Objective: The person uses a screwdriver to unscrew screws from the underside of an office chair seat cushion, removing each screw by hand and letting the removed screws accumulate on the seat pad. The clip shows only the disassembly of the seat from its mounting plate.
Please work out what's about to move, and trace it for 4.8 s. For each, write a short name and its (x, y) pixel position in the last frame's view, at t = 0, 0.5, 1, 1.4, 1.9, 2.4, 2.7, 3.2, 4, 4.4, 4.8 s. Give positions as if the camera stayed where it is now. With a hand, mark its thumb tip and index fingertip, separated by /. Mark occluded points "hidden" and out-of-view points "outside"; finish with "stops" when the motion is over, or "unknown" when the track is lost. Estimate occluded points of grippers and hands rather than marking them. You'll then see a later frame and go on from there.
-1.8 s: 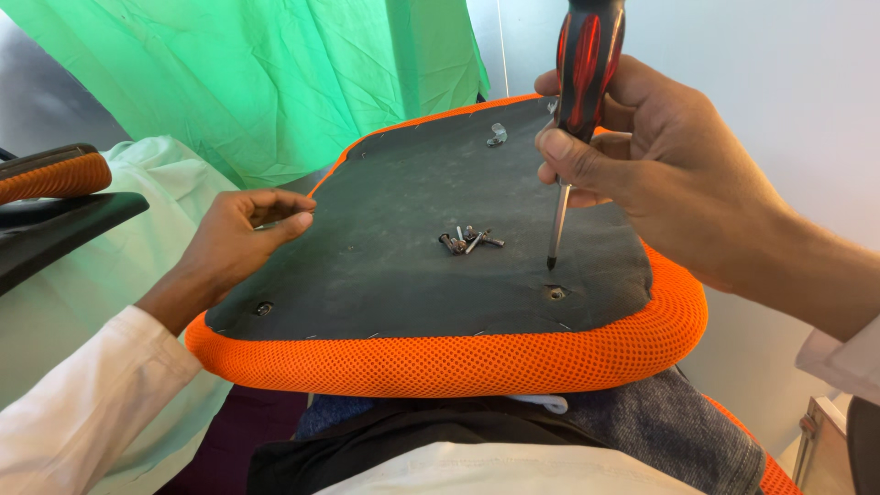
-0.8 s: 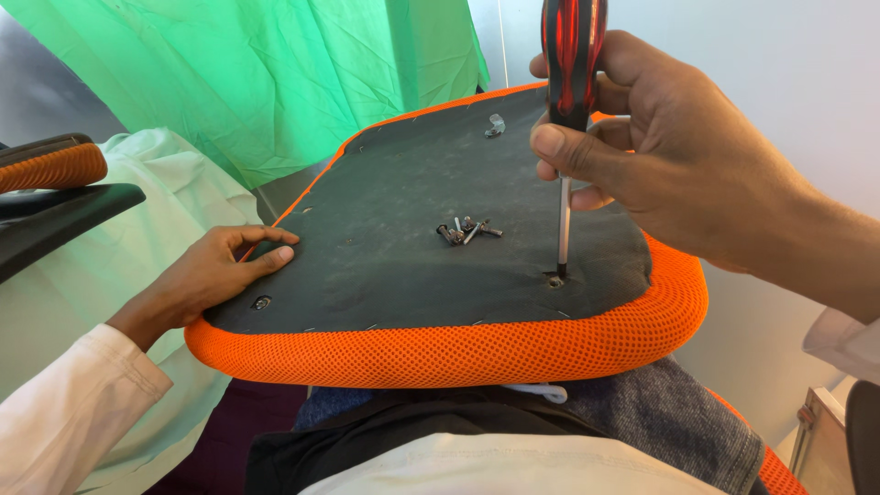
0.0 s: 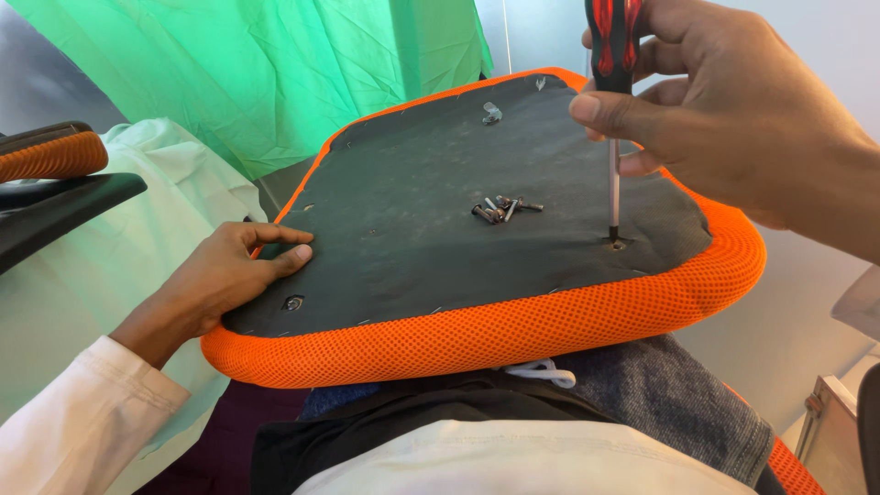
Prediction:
red and black screwdriver: (613, 76) (591, 99) (554, 108) (447, 112) (281, 163) (324, 175) (324, 173) (250, 181) (221, 188) (224, 188) (243, 187)
orange seat cushion with black underside: (478, 227) (495, 229) (490, 230) (499, 226) (498, 219) stops
left hand: (310, 253)/(311, 244) (332, 264)/(323, 252) (321, 275)/(330, 267) (308, 319)/(317, 309) (301, 316)/(319, 298) (294, 322)/(320, 308) (293, 321)/(320, 306) (296, 315)/(323, 289) (310, 294)/(315, 284) (314, 301)/(320, 291) (323, 310)/(323, 298)
right hand: (585, 104)/(597, 65) (569, 139)/(578, 74) (542, 144)/(546, 84) (421, 147)/(427, 92) (258, 195)/(281, 139) (298, 206)/(325, 146) (296, 208)/(322, 144) (243, 232)/(264, 158) (229, 238)/(245, 170) (243, 219)/(228, 184) (232, 237)/(244, 215)

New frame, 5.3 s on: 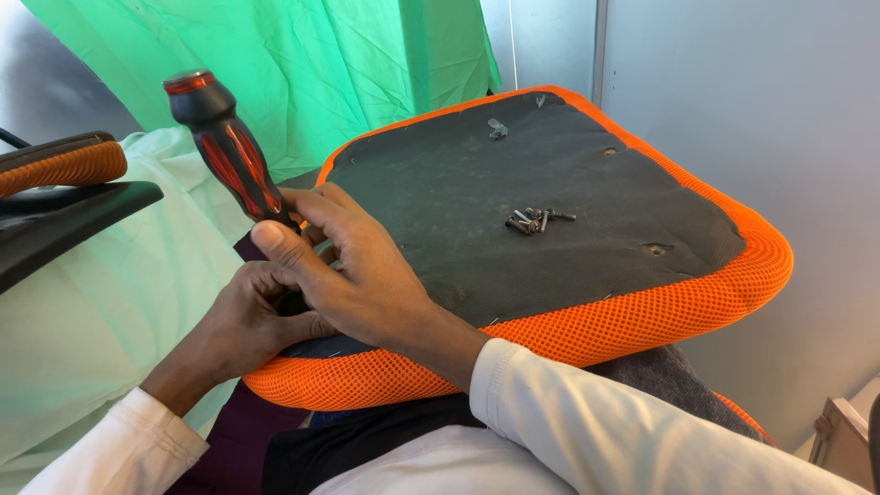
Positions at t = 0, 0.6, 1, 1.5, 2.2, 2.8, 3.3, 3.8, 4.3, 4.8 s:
red and black screwdriver: (260, 198) (263, 188) (247, 194) (272, 189) (246, 193) (265, 186) (271, 183) stops
left hand: (340, 321)/(347, 292) (324, 297)/(344, 285) (329, 302)/(331, 292) (335, 308)/(340, 292) (330, 303)/(327, 299) (307, 278)/(331, 267) (317, 286)/(335, 269) (323, 289)/(336, 281) (326, 289)/(325, 283) (332, 298)/(334, 291)
right hand: (259, 234)/(257, 198) (286, 207)/(270, 180) (266, 238)/(269, 198) (263, 236)/(275, 187) (267, 232)/(278, 200) (292, 211)/(271, 199) (281, 214)/(270, 199) (277, 217)/(283, 184) (267, 230)/(275, 189) (258, 229)/(278, 184)

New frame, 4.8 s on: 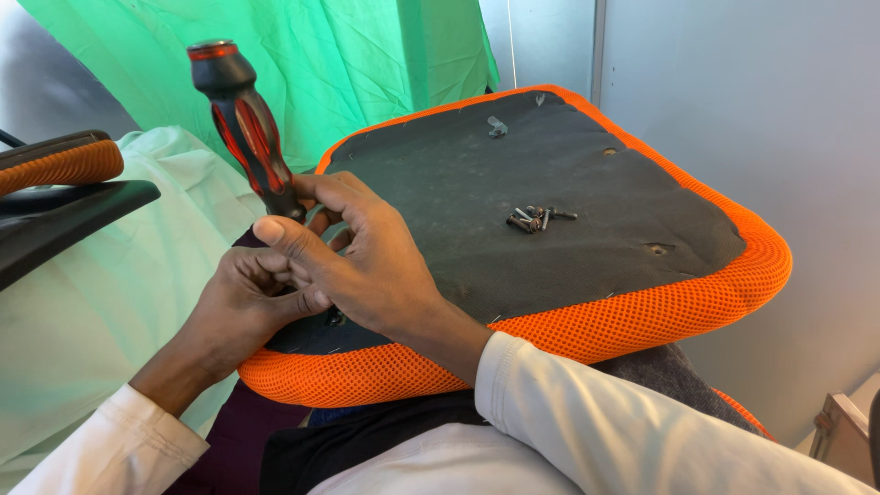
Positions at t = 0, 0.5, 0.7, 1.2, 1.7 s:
left hand: (330, 297)/(333, 290) (331, 302)/(332, 296) (331, 300)/(333, 294) (337, 312)/(341, 306) (330, 302)/(337, 293)
right hand: (255, 228)/(275, 182) (265, 226)/(268, 186) (286, 215)/(282, 186) (291, 212)/(272, 190) (269, 226)/(267, 199)

